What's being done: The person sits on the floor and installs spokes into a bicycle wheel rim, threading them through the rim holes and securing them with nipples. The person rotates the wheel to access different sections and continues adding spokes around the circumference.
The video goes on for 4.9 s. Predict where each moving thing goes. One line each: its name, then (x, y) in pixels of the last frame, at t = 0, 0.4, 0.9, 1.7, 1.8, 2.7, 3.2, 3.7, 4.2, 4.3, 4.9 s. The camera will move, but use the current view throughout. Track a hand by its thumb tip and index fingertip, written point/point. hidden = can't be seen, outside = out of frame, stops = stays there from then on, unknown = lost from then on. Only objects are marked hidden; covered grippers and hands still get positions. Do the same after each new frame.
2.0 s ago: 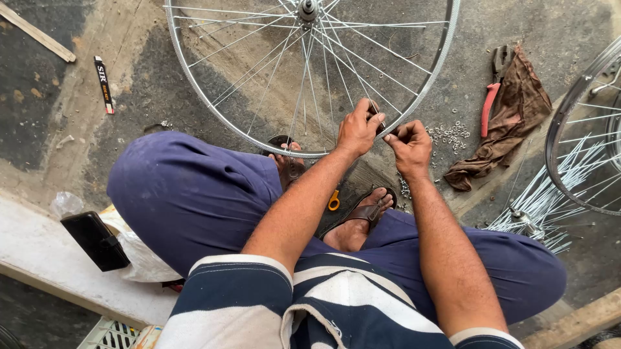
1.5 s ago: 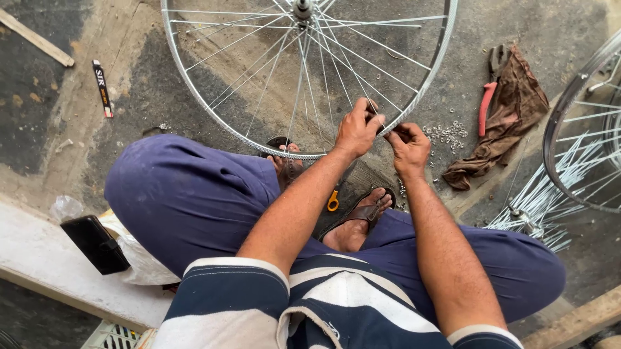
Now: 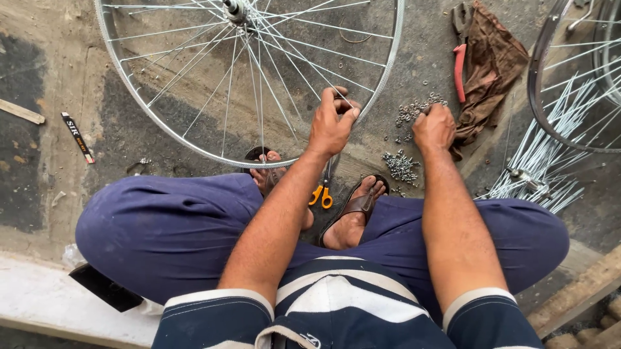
silver spoked bicycle wheel: (241, 15) (239, 20) (238, 16) (236, 15) (238, 14) (233, 24) (231, 28) (229, 21) stops
small metal spoke nipple: hidden hidden (386, 138) (385, 111) (380, 115) (363, 124) (358, 130) hidden hidden hidden hidden
left hand: (357, 108)/(346, 92) (356, 107)/(341, 94) (356, 106)/(340, 93) (354, 103)/(339, 91) (350, 102)/(341, 91) (350, 121)/(358, 109) (347, 119)/(356, 103) (350, 114)/(357, 98) (347, 111)/(359, 102) stops
right hand: (421, 117)/(427, 116) (409, 135)/(406, 130) (391, 136)/(394, 137) (393, 113)/(394, 106) (383, 114)/(384, 107) (364, 122)/(361, 115) (356, 131)/(356, 117) (357, 125)/(358, 113) (359, 124)/(360, 111) (358, 124)/(359, 112) (366, 116)/(358, 112)

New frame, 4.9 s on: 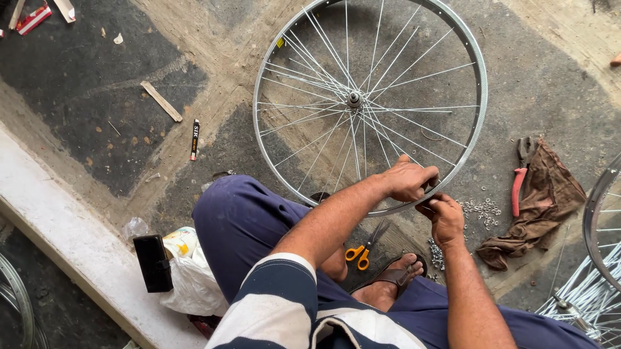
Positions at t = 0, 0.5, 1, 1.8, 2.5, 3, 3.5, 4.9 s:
silver spoked bicycle wheel: (355, 101) (361, 99) (362, 97) (363, 98) (371, 96) (375, 97) (376, 95) (372, 102)
left hand: (424, 190)/(432, 186) (371, 144)/(359, 136) (370, 145)/(378, 146) (394, 185)/(383, 176) (428, 178)/(419, 175) (429, 178)/(421, 175) (429, 179)/(422, 178) (426, 192)/(435, 183)
right hand: (434, 200)/(427, 195) (427, 187)/(429, 189) (420, 189)/(424, 189) (423, 187)/(428, 189) (435, 207)/(437, 201) (436, 199)/(443, 193) (437, 196)/(450, 193) (430, 202)/(431, 196)

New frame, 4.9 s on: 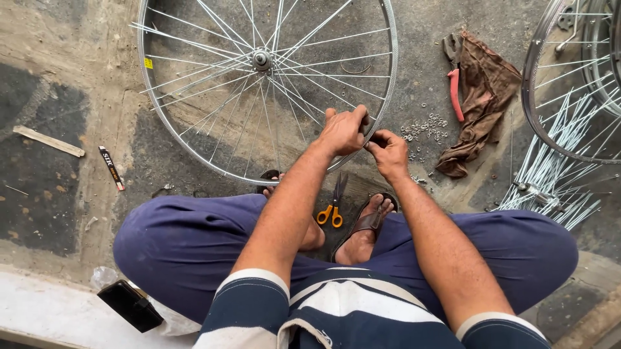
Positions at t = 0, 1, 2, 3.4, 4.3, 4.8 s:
small metal spoke nipple: hidden hidden hidden (394, 135) (362, 134) (362, 137)
left hand: (358, 137)/(363, 124) (356, 132)/(362, 126) (356, 132)/(364, 129) (388, 129)/(390, 120) (359, 132)/(360, 124) (355, 134)/(363, 128)
right hand: (368, 143)/(367, 137) (408, 131)/(411, 127) (409, 137)/(409, 132) (401, 135)/(400, 133) (364, 136)/(362, 128) (365, 136)/(367, 131)

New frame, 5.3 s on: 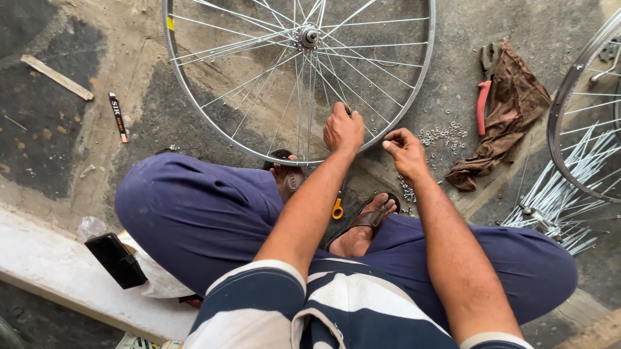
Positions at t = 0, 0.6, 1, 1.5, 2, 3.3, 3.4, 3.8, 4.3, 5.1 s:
silver spoked bicycle wheel: (309, 40) (302, 32) (299, 34) (298, 33) (294, 31) (276, 33) (274, 32) (277, 38) (276, 42) (285, 52)
left hand: (356, 113)/(346, 114) (378, 125)/(374, 120) (383, 123)/(378, 117) (382, 122)/(378, 117) (383, 126)/(379, 116) (379, 122)/(372, 110) (378, 119)/(366, 112) (377, 134)/(371, 127) (382, 130)/(378, 132) (389, 135)/(381, 139)
right hand: (384, 143)/(386, 139) (390, 145)/(391, 138) (390, 140)/(401, 134) (392, 136)/(401, 138) (390, 138)/(392, 130) (383, 135)/(387, 126) (383, 135)/(385, 126) (385, 136)/(387, 129) (385, 138)/(388, 127) (403, 134)/(402, 130)

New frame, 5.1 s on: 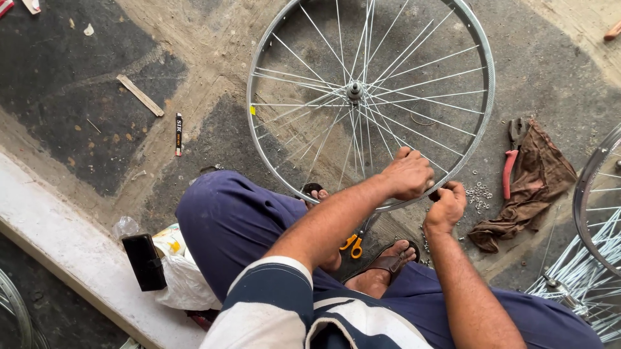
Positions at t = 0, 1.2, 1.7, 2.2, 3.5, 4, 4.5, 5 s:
silver spoked bicycle wheel: (355, 94) (393, 113) (400, 117) (394, 123) (397, 125) (388, 117) (384, 125) (396, 127)
left hand: (431, 182)/(422, 185) (391, 167)/(372, 148) (387, 183)/(374, 169) (381, 168)/(374, 160) (385, 161)/(377, 155) (383, 182)/(375, 177) (391, 207)/(385, 200) (405, 224)/(397, 219)
right hand: (443, 185)/(443, 182) (435, 210)/(447, 209) (430, 219)/(440, 216) (424, 221)/(437, 221) (384, 206)/(380, 201) (379, 215)/(372, 210) (370, 276)/(375, 263) (475, 226)/(480, 222)

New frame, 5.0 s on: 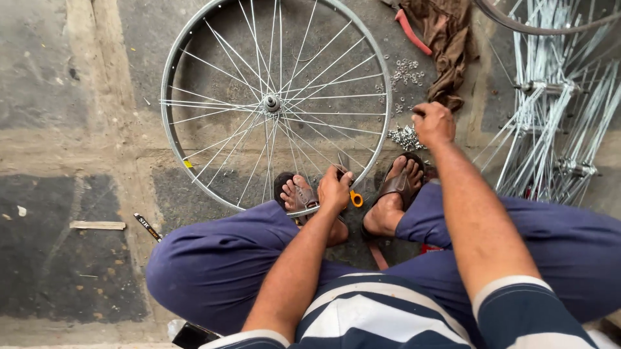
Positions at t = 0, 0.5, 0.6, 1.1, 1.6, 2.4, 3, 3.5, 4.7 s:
silver spoked bicycle wheel: (273, 105) (267, 101) (265, 99) (268, 99) (270, 96) (270, 96) (265, 95) (266, 98) (261, 98)
small metal spoke nipple: hidden hidden hidden (395, 137) (365, 156) (357, 159) (370, 169) stops
left hand: (351, 173)/(344, 173) (355, 164)/(350, 161) (356, 164)/(349, 161) (358, 164)/(353, 160) (362, 159)/(363, 152) (356, 160)/(355, 153) (348, 155)/(346, 155) (351, 155)/(346, 160) (356, 161)/(348, 152)
right hand: (415, 116)/(417, 108) (417, 111)/(420, 110) (420, 112)/(420, 110) (402, 127)/(408, 127) (369, 148)/(368, 148) (360, 161)/(358, 155) (373, 170)/(372, 163) (367, 170)/(374, 165) (368, 167)/(367, 160)

